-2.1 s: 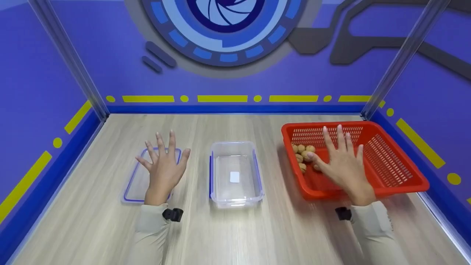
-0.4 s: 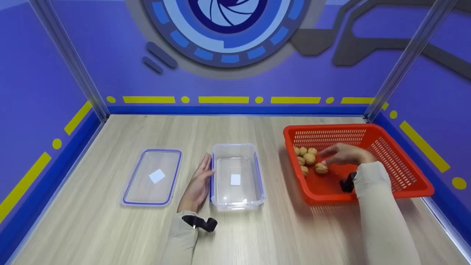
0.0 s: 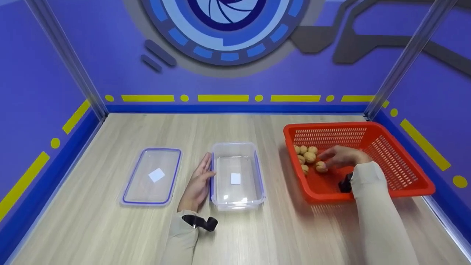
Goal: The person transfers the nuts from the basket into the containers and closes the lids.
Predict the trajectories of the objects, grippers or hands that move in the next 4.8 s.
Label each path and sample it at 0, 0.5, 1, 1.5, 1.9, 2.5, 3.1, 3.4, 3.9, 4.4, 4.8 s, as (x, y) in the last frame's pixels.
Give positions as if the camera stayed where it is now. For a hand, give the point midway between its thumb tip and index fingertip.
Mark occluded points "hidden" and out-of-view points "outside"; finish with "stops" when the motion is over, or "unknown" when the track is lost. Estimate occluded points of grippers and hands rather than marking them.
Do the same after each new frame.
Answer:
tan walnut: (321, 167) (321, 168) (322, 167) (323, 164) (323, 159) (305, 146) (281, 139) (268, 141) (247, 144) (228, 154) (223, 160)
right hand: (321, 166) (320, 170) (321, 170) (323, 164) (323, 160) (307, 147) (283, 139) (269, 142) (249, 144) (231, 153) (226, 160)

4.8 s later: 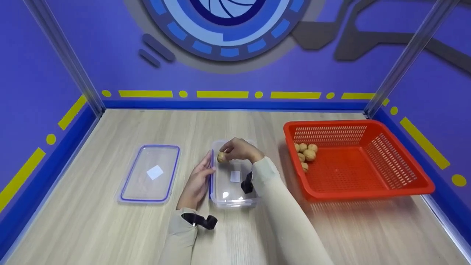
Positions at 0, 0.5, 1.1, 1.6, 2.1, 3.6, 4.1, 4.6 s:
right hand: (226, 158) (225, 162) (226, 160) (231, 153) (244, 142) (305, 143) (311, 151) (310, 156)

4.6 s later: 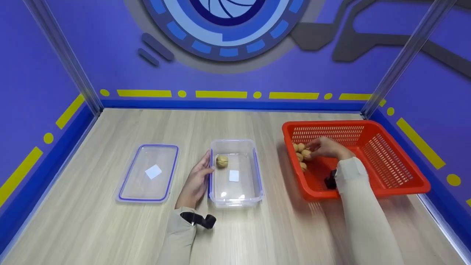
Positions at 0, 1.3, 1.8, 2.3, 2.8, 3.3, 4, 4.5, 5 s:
tan walnut: (307, 155) (308, 156) (310, 150) (307, 144) (298, 135) (282, 134) (253, 141) (239, 146) (233, 151)
right hand: (308, 155) (310, 157) (311, 153) (309, 146) (300, 138) (283, 137) (255, 143) (241, 149) (237, 154)

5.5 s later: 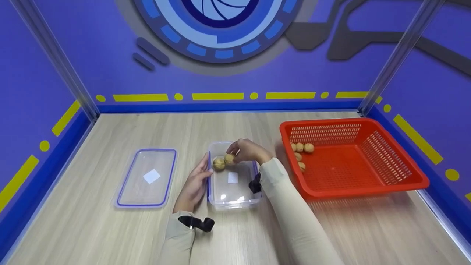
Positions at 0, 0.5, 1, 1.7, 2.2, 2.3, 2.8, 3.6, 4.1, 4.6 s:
right hand: (234, 161) (234, 164) (234, 163) (237, 152) (254, 140) (259, 138) (284, 137) (303, 148) (304, 157) (302, 163)

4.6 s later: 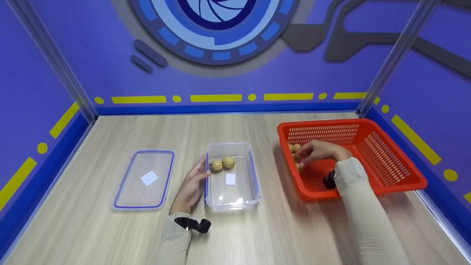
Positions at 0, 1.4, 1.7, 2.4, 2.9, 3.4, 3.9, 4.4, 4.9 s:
tan walnut: (299, 168) (300, 165) (302, 161) (300, 146) (288, 138) (270, 140) (251, 147) (234, 155) (224, 166)
right hand: (300, 164) (300, 167) (302, 164) (302, 149) (291, 140) (273, 142) (254, 149) (236, 156) (227, 167)

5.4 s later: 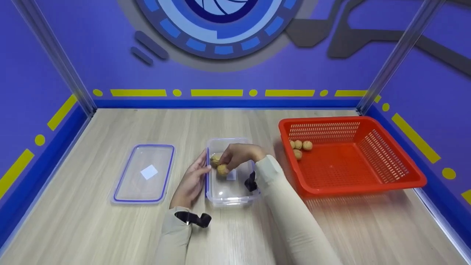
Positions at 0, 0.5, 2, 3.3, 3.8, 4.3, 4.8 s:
right hand: (225, 171) (225, 174) (238, 147) (288, 134) (296, 146) (295, 155) (296, 159)

